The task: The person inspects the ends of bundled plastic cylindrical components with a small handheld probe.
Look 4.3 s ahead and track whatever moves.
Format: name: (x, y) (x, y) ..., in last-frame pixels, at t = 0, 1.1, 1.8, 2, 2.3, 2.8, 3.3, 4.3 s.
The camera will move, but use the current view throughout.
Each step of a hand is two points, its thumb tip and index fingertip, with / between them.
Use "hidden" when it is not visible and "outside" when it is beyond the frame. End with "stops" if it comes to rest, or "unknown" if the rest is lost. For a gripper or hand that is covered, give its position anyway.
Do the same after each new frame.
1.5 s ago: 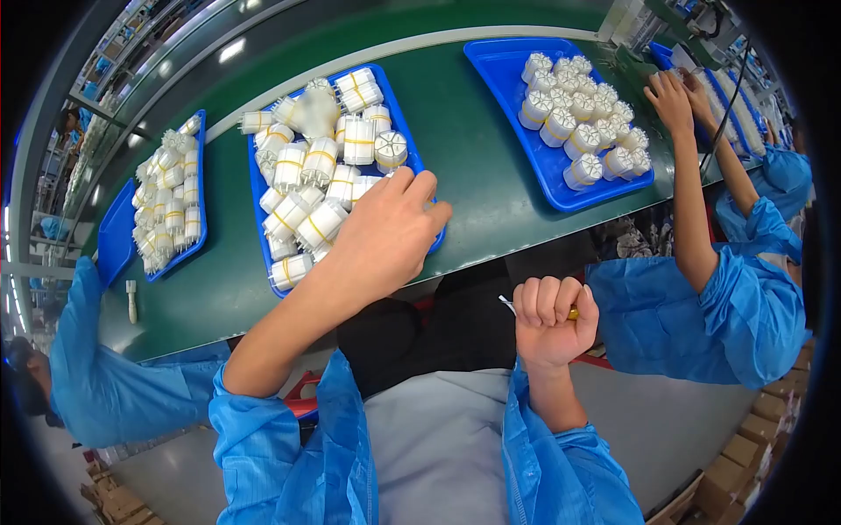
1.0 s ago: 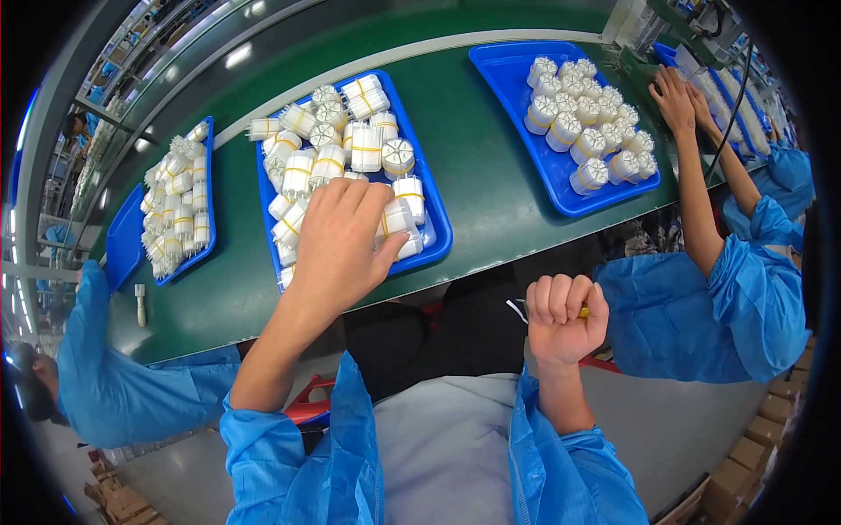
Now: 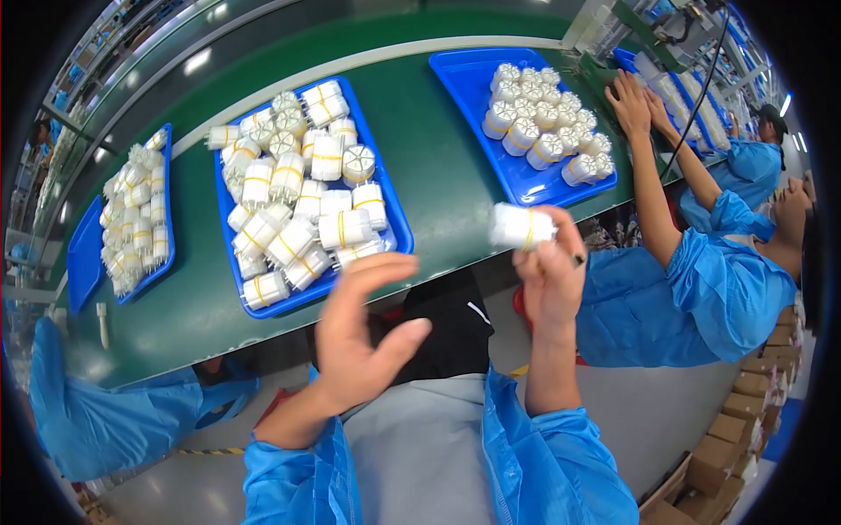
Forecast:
yellow-handled metal probe: (573, 257) (493, 299) (469, 299) (469, 298) (490, 293) (532, 302) (533, 322) (535, 309)
white banded component bundle: (522, 227) (454, 327) (432, 298) (420, 291) (413, 286) (421, 302) (415, 321) (319, 99)
left hand: (423, 325)/(408, 269) (458, 324)/(461, 320) (444, 304)/(429, 269) (440, 299)/(421, 265) (427, 292)/(417, 264) (404, 288)/(440, 279) (438, 341)/(434, 292) (324, 105)/(321, 80)
right hand: (547, 244)/(534, 211) (475, 294)/(431, 267) (435, 300)/(416, 301) (436, 292)/(416, 301) (459, 285)/(461, 312) (581, 281)/(537, 319) (597, 310)/(540, 341) (576, 285)/(546, 318)

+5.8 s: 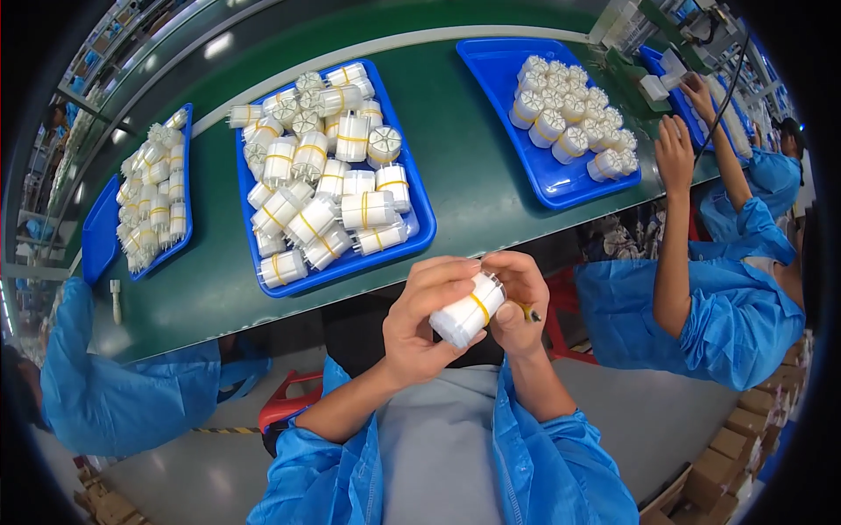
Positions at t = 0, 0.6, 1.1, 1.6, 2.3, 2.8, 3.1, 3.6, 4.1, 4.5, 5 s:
yellow-handled metal probe: (527, 312) (500, 288) (554, 323) (522, 327) (519, 329) (509, 310) (527, 306) (518, 315) (504, 308) (510, 297) (508, 311)
white banded component bundle: (467, 310) (475, 321) (461, 299) (455, 305) (454, 306) (446, 302) (445, 297) (446, 311) (440, 309) (436, 305) (433, 310)
left hand: (483, 329)/(474, 278) (479, 315)/(495, 314) (475, 306)/(468, 271) (461, 314)/(453, 287) (464, 311)/(453, 286) (450, 312)/(441, 286) (460, 310)/(451, 269) (462, 326)/(458, 283) (446, 321)/(446, 282) (450, 316)/(449, 269) (453, 324)/(452, 280)
right hand: (496, 313)/(490, 254) (488, 275)/(448, 286) (630, 320)/(567, 346) (591, 326)/(537, 347) (587, 335)/(535, 350) (543, 297)/(522, 329) (572, 277)/(542, 321) (568, 294)/(533, 331) (533, 292)/(518, 329) (554, 269)/(529, 313) (554, 289)/(524, 328)

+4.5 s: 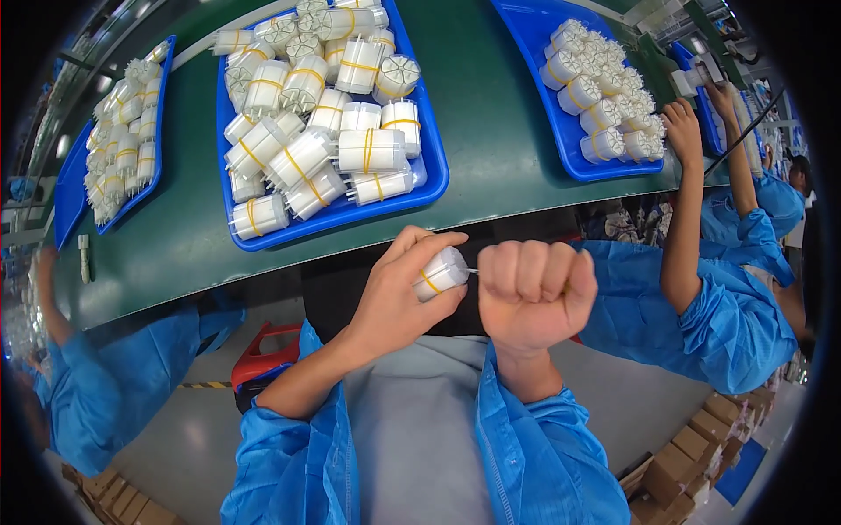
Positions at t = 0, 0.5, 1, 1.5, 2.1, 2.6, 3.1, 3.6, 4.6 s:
yellow-handled metal probe: (531, 277) (528, 292) (535, 294) (541, 297) (549, 301) (547, 294) (561, 292) (626, 182) (433, 150)
white banded component bundle: (440, 273) (437, 278) (433, 273) (437, 278) (441, 294) (424, 286) (341, 89) (325, 96) hidden
blue tray heaped with white bundles: (330, 118) (330, 118) (330, 118) (330, 118) (330, 118) (330, 118) (330, 118) (330, 118) (297, 115)
blue plastic tray: (72, 184) (72, 184) (72, 184) (72, 184) (72, 184) (72, 184) (72, 184) (72, 184) (81, 262)
left hand: (454, 286)/(459, 233) (457, 296)/(461, 245) (447, 290)/(460, 245) (440, 280)/(461, 239) (451, 319)/(457, 252) (435, 312)/(445, 266) (331, 110)/(338, 66) (272, 122)/(261, 71) (167, 312)/(152, 304)
right hand: (586, 253)/(549, 298) (585, 277)/(542, 314) (595, 278)/(550, 313) unknown

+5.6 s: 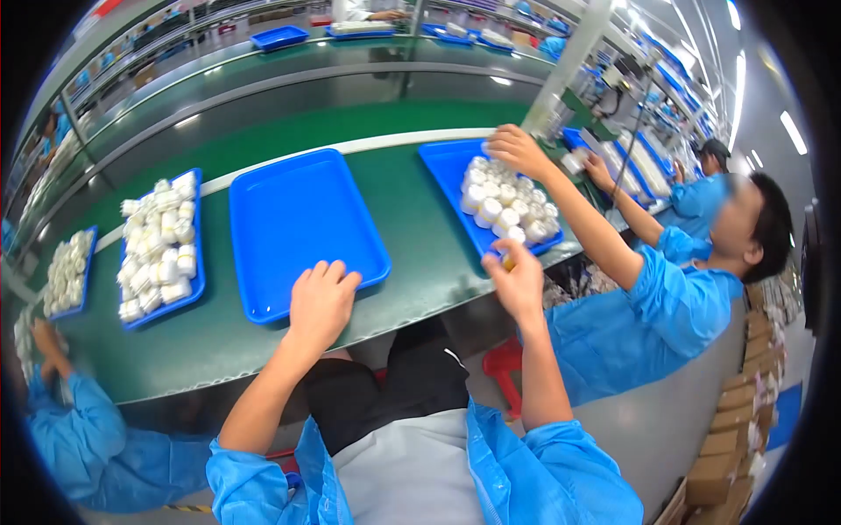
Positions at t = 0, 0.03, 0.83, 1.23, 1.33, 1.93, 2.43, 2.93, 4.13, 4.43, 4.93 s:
yellow-handled metal probe: (507, 261) (522, 257) (474, 323) (477, 316) (476, 320) (492, 342) (477, 342) (467, 339) (484, 336) stops
white banded component bundle: (513, 238) (514, 244) (418, 308) (420, 329) (421, 329) (419, 333) (420, 339) (416, 340) (402, 340) stops
left hand: (352, 290)/(351, 280) (355, 293)/(353, 282) (430, 329)/(420, 292) (429, 342)/(427, 324) (427, 340)/(431, 327) (416, 343)/(420, 319) (417, 349)/(422, 321) (412, 351)/(419, 323) (421, 357)/(412, 326) (404, 342)/(409, 328) (394, 340)/(411, 325)
right hand: (472, 269)/(481, 260) (492, 257)/(505, 249) (456, 330)/(459, 281) (472, 314)/(458, 278) (469, 317)/(455, 281) (559, 328)/(515, 359) (524, 336)/(496, 361) (503, 330)/(485, 353) (526, 314)/(501, 349) (526, 310)/(501, 344) (519, 307)/(497, 342)

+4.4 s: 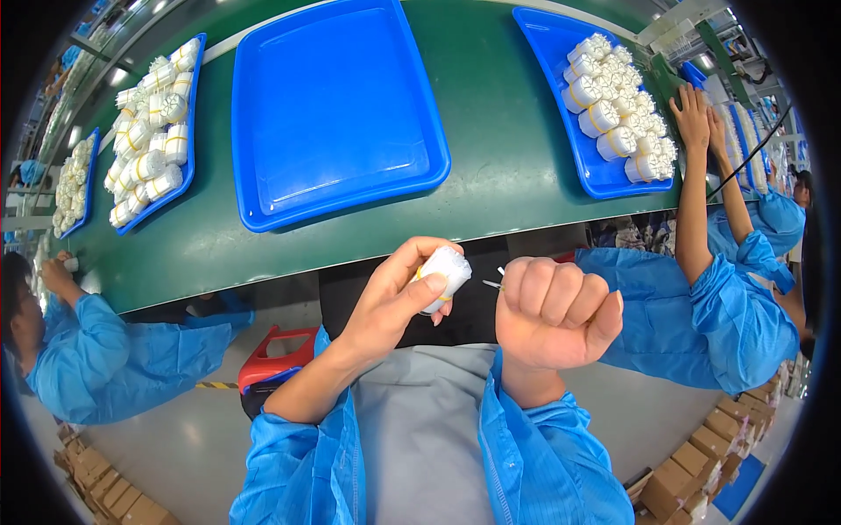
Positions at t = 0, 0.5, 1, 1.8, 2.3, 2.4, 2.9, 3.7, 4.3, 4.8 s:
yellow-handled metal probe: (555, 302) (552, 297) (552, 296) (499, 267) (449, 293) (445, 295) (432, 287) (435, 272) (574, 248) (631, 162)
white banded component bundle: (440, 277) (435, 281) (434, 292) (417, 299) (410, 306) (409, 307) (412, 298) (411, 279) (396, 164) (396, 164)
left hand: (440, 276)/(452, 246) (425, 275)/(456, 247) (417, 298)/(436, 250) (439, 323)/(437, 263) (427, 305)/(422, 278) (425, 304)/(421, 279) (423, 289)/(417, 273) (418, 281)/(415, 255) (321, 129)/(287, 69) (367, 215)/(369, 192)
right hand: (624, 294)/(572, 322) (615, 282)/(567, 315) (617, 280)/(570, 316) (516, 277)/(496, 274) (442, 299)/(454, 296) (439, 300)/(450, 296) (434, 294)/(451, 292) (441, 278)/(442, 275) (547, 236)/(555, 233) (618, 145)/(636, 148)

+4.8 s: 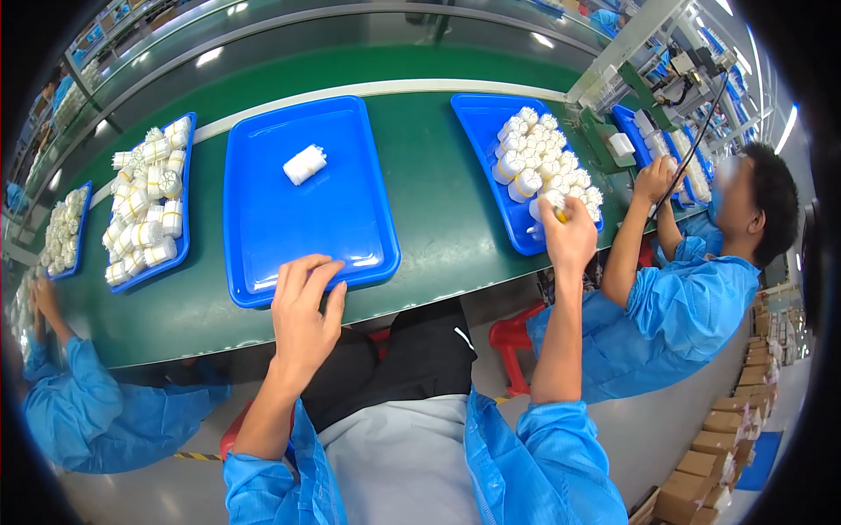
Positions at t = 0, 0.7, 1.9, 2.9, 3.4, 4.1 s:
yellow-handled metal probe: (561, 215) (511, 335) (477, 341) (467, 341) (465, 327) (457, 339)
white banded component bundle: (547, 206) (382, 326) (388, 345) (391, 348) (391, 339) (392, 346)
left hand: (340, 289)/(341, 270) (410, 339)/(409, 304) (417, 362)/(403, 331) (417, 362)/(401, 333) (414, 356)/(403, 327) (412, 356)/(403, 327)
right hand: (546, 204)/(565, 202) (562, 317)/(516, 349) (534, 307)/(495, 350) (513, 312)/(477, 353) (500, 288)/(475, 336) (493, 305)/(469, 348)

